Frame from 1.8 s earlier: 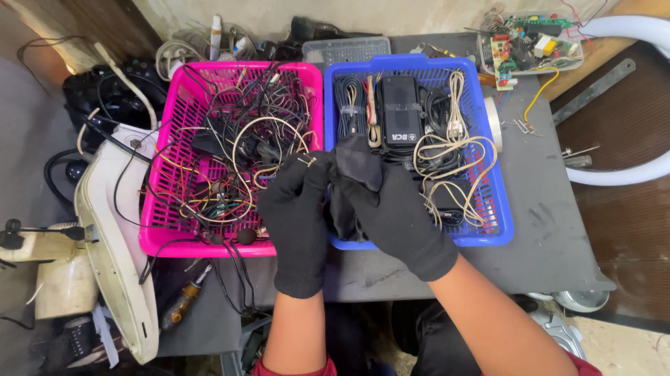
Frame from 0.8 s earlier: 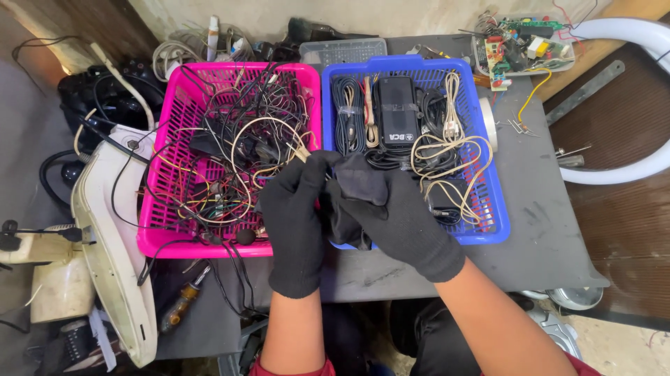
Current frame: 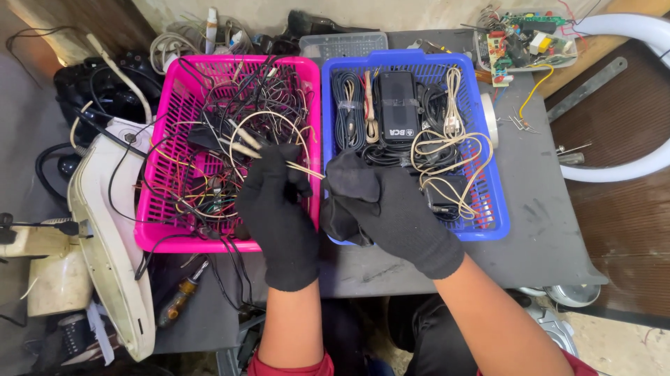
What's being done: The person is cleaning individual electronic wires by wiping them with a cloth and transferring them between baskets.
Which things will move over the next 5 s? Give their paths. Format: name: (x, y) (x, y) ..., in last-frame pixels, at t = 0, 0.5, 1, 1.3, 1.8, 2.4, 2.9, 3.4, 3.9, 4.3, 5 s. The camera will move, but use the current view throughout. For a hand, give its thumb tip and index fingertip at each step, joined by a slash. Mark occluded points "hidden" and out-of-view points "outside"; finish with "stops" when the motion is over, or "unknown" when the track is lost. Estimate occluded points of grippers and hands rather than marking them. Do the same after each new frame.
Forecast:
dark grey cloth: (349, 188) (349, 189) (356, 190) (359, 187) (363, 185) (364, 186) (362, 189) (366, 191) (370, 187) stops
beige two-strand cable: (429, 165) (423, 167) (425, 169) (330, 174) (332, 175) (336, 172) (330, 177) (337, 177) (338, 174) (332, 175) (329, 172)
left hand: (276, 152)/(294, 148) (297, 154)/(315, 158) (317, 154)/(324, 176) (290, 146)/(308, 149) (286, 147)/(307, 151) (312, 150)/(326, 156) (291, 149)/(310, 154) (332, 155)/(336, 175) (325, 154)/(329, 160) (315, 153)/(321, 156) (301, 148)/(312, 146)
right hand: (331, 187)/(352, 188) (334, 185)/(356, 187) (339, 183)/(362, 186) (341, 184)/(364, 187) (348, 182)/(371, 186) (347, 181)/(372, 187) (348, 185)/(365, 185) (349, 192)/(369, 191) (362, 190)/(378, 189) (362, 186)/(378, 190) (349, 180)/(370, 191)

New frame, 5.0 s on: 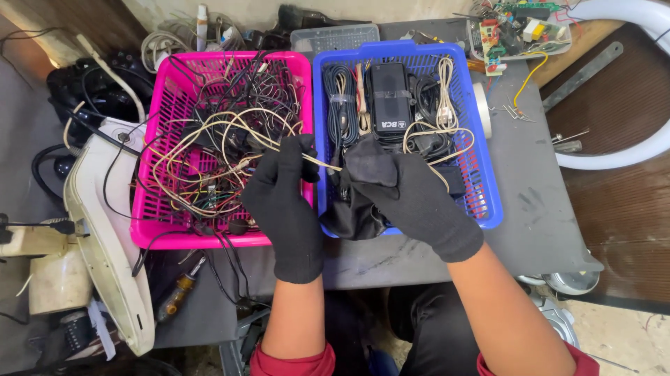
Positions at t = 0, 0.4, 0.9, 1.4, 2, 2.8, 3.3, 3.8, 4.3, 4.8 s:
dark grey cloth: (364, 178) (373, 170) (430, 153) (371, 128) (338, 163) (341, 181) (341, 180) (339, 196) stops
beige two-strand cable: (322, 164) (314, 142) (312, 142) (305, 157) (302, 156) (315, 157) (311, 139) (318, 160) (316, 161) (315, 165)
left hand: (292, 141)/(304, 138) (329, 144)/(331, 144) (336, 146)/(330, 133) (341, 155)/(347, 142) (329, 142)/(335, 138) (299, 140)/(311, 136) (324, 137)/(338, 138) (310, 142)/(326, 138) (305, 143)/(327, 144) (303, 142)/(323, 145)
right hand: (343, 172)/(365, 183) (368, 163)/(376, 163) (455, 117)/(466, 106) (365, 131)/(368, 89) (330, 154)/(321, 137) (346, 164)/(344, 171) (336, 157)/(329, 167) (337, 175)/(344, 193) (338, 182)/(346, 199) (336, 180)/(351, 200)

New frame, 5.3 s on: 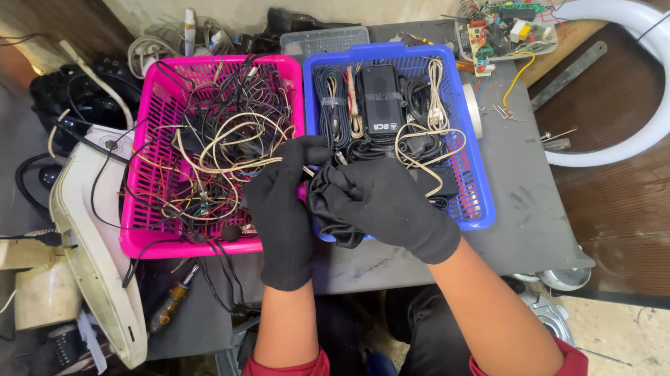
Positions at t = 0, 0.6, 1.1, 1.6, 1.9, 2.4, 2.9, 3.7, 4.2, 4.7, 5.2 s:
dark grey cloth: (331, 203) (330, 206) (330, 202) (333, 201) (329, 205) (327, 207) (337, 200) (379, 164) (357, 191) (356, 191) (355, 198)
beige two-strand cable: (307, 170) (306, 174) (306, 171) (292, 161) (307, 170) (301, 172) (292, 152) (299, 154) (302, 157) (300, 145) (312, 147)
left hand: (298, 144)/(323, 156) (290, 149)/(313, 151) (282, 148)/(307, 147) (310, 148)/(325, 146) (292, 144)/(316, 144) (271, 147)/(303, 144) (315, 148)/(322, 149) (328, 152)/(333, 162) (330, 155)/(330, 160) (315, 143)/(324, 158) (336, 153)/(329, 151)
right hand: (328, 187)/(344, 206) (331, 188)/(341, 207) (326, 187)/(343, 205) (328, 180)/(347, 202) (329, 185)/(347, 210) (323, 185)/(344, 205) (333, 172)/(338, 182) (401, 102)/(407, 88) (337, 173)/(327, 171) (345, 178)/(342, 181) (345, 185)/(341, 185)

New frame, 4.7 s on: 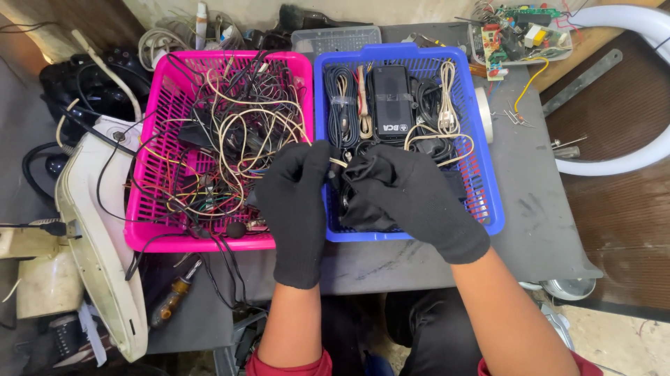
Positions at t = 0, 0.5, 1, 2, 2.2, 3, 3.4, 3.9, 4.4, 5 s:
dark grey cloth: (364, 192) (363, 199) (363, 198) (357, 187) (355, 190) stops
beige two-strand cable: (310, 144) (322, 146) (322, 150) (315, 148) (319, 165) (314, 153) (308, 148) (322, 166) (323, 169) (327, 170)
left hand: (325, 143)/(333, 158) (345, 153)/(339, 151) (340, 154)/(335, 160) (334, 153)/(335, 157) (308, 147)/(317, 148) (338, 156)/(339, 155) (320, 152)/(325, 152) (316, 149)/(323, 148) (317, 150)/(323, 149) (323, 151)/(331, 148)
right hand: (354, 179)/(351, 181) (353, 186)/(350, 186) (356, 178)/(355, 184) (352, 179)/(357, 188) (349, 184)/(355, 187) (341, 177)/(352, 177) (344, 173)/(352, 172) (339, 184)/(351, 178) stops

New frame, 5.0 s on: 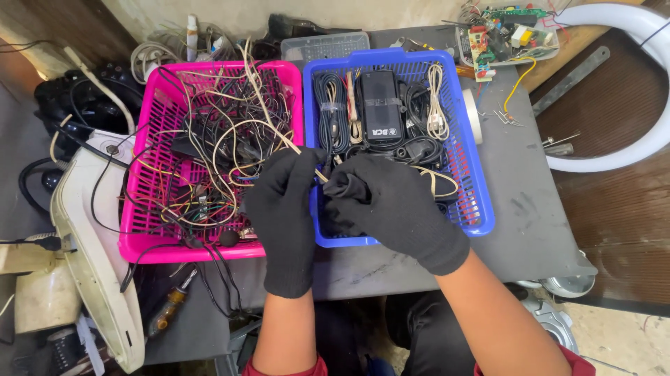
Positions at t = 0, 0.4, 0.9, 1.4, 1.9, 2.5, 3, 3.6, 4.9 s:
beige two-strand cable: (319, 174) (319, 173) (318, 172) (318, 163) (321, 173) (311, 178) (314, 150) (308, 149) (318, 146)
left hand: (315, 156)/(322, 153) (312, 154)/(322, 150) (303, 155)/(319, 156) (299, 152)/(316, 146) (312, 151)/(311, 168) (309, 156)/(312, 160) (324, 160)/(326, 162) (320, 158)/(323, 156) (324, 153)/(329, 155)
right hand: (329, 191)/(340, 183) (333, 186)/(343, 183) (328, 182)/(339, 182) (335, 180)/(336, 169) (327, 192)/(340, 181) (319, 197)/(333, 205) (329, 197)/(334, 195) (331, 197)/(337, 197) (327, 210)/(341, 224)

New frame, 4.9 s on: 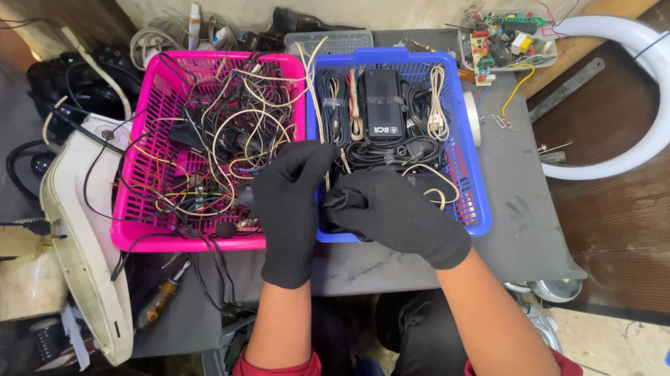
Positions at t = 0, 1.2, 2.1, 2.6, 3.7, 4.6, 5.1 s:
dark grey cloth: (343, 205) (350, 194) (350, 193) (351, 190) (348, 198) (403, 151) (455, 148)
beige two-strand cable: (323, 144) (328, 168) (322, 170) (316, 167) (304, 174) (324, 132) (331, 135)
left hand: (330, 152)/(334, 153) (327, 147)/(332, 145) (312, 145)/(320, 138) (298, 145)/(311, 141) (267, 139)/(285, 141) (327, 147)/(340, 147) (340, 143)/(334, 177)
right hand: (330, 209)/(343, 223) (337, 184)/(353, 195) (339, 192)/(353, 195) (337, 184)/(359, 188) (335, 189)/(361, 202) (467, 109)/(457, 102) (448, 152)/(500, 116)

